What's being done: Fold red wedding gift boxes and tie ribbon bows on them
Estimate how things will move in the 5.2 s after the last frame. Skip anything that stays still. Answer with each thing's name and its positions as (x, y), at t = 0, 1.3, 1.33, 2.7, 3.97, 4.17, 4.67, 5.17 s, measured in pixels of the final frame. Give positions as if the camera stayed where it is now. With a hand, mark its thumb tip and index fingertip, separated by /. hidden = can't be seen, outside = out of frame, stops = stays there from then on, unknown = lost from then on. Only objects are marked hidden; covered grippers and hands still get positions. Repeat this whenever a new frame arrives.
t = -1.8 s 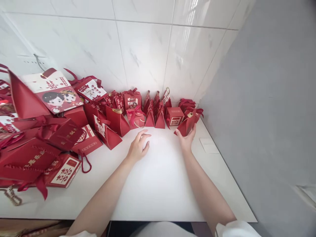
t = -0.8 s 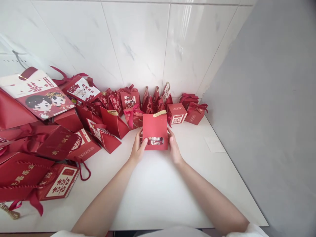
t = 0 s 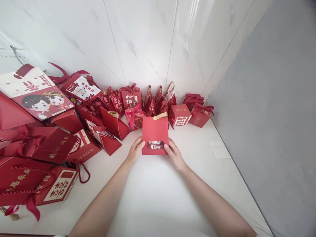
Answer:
left hand: (145, 141)/(149, 136) (145, 141)/(149, 136) (145, 141)/(149, 136) (158, 155)/(141, 132) unknown
right hand: (166, 145)/(161, 137) (165, 146)/(162, 138) (165, 146)/(162, 138) (161, 157)/(162, 142) (158, 157)/(156, 142) (158, 158)/(157, 142) (158, 158)/(157, 142) (163, 152)/(165, 156)

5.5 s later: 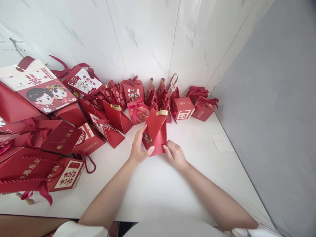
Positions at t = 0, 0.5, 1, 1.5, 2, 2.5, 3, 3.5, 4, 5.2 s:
red gift box with gold strap and window: (156, 133) (152, 125) (149, 130) (152, 128) (154, 125) (151, 130) (148, 130) (148, 130) (152, 132) (159, 148)
left hand: (155, 146)/(146, 126) (143, 136)/(145, 134) (130, 132)/(143, 131) (138, 132)/(147, 127) (151, 136)/(145, 125) (160, 146)/(135, 126) (143, 137)/(147, 129) (135, 137)/(145, 129) (134, 134)/(155, 134) (144, 149)/(150, 136)
right hand: (165, 146)/(168, 154) (166, 147)/(164, 132) (164, 147)/(165, 133) (165, 145)/(165, 136) (162, 145)/(169, 135) (159, 150)/(169, 134) (168, 142)/(169, 137) (168, 141)/(168, 137) (173, 139)/(169, 137) (168, 140)/(162, 136)

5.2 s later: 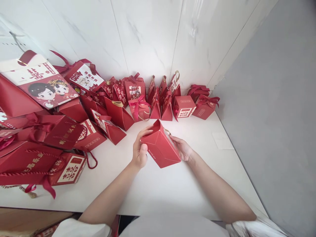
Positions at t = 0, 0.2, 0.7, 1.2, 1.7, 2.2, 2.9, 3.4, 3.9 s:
red gift box with gold strap and window: (160, 145) (159, 141) (155, 134) (154, 132) (156, 134) (162, 139) (163, 139) (154, 149) (154, 147)
left hand: (146, 144)/(152, 132) (142, 137)/(148, 129) (138, 133)/(143, 126) (149, 138)/(138, 122) (141, 135)/(141, 124) (153, 140)/(152, 125) (151, 137)/(151, 125) (149, 141)/(151, 136) (149, 138)/(151, 136)
right hand: (169, 137)/(163, 133) (170, 136)/(164, 134) (170, 135)/(171, 141) (171, 133)/(164, 135) (174, 131)/(168, 130) (182, 133)/(186, 124) (180, 138)/(187, 133) (166, 152)/(171, 141) (165, 145)/(169, 134)

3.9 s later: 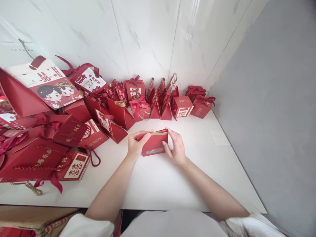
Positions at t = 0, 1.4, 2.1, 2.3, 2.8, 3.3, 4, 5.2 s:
left hand: (150, 134)/(152, 133) (152, 135)/(152, 136) (148, 135)/(152, 136) (148, 135)/(152, 137) (153, 136)/(152, 138) (152, 136)/(151, 139) (142, 130)/(144, 123) unknown
right hand: (165, 142)/(169, 130) (156, 138)/(154, 134) (159, 138)/(151, 137) (159, 138)/(154, 136) (156, 137)/(161, 126) (164, 131)/(159, 138) (164, 135)/(165, 125) (158, 150)/(155, 150)

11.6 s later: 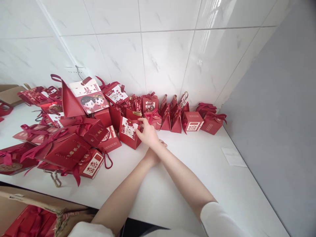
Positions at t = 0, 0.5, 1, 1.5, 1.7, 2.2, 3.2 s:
red gift box with white printed flap and red loop: (130, 132) (167, 143) (170, 144) (156, 134) (155, 134) (166, 141) (165, 151)
left hand: (165, 148)/(167, 147) (167, 144)/(156, 132) (165, 140)/(164, 134) (157, 140)/(164, 137) (158, 141)/(166, 139) (170, 149)/(171, 139) (163, 138)/(161, 141)
right hand: (137, 129)/(138, 120) (177, 139)/(171, 127) (179, 128)/(175, 117) (185, 142)/(180, 128) (182, 144)/(174, 131) (181, 130)/(175, 133) (173, 137)/(171, 141)

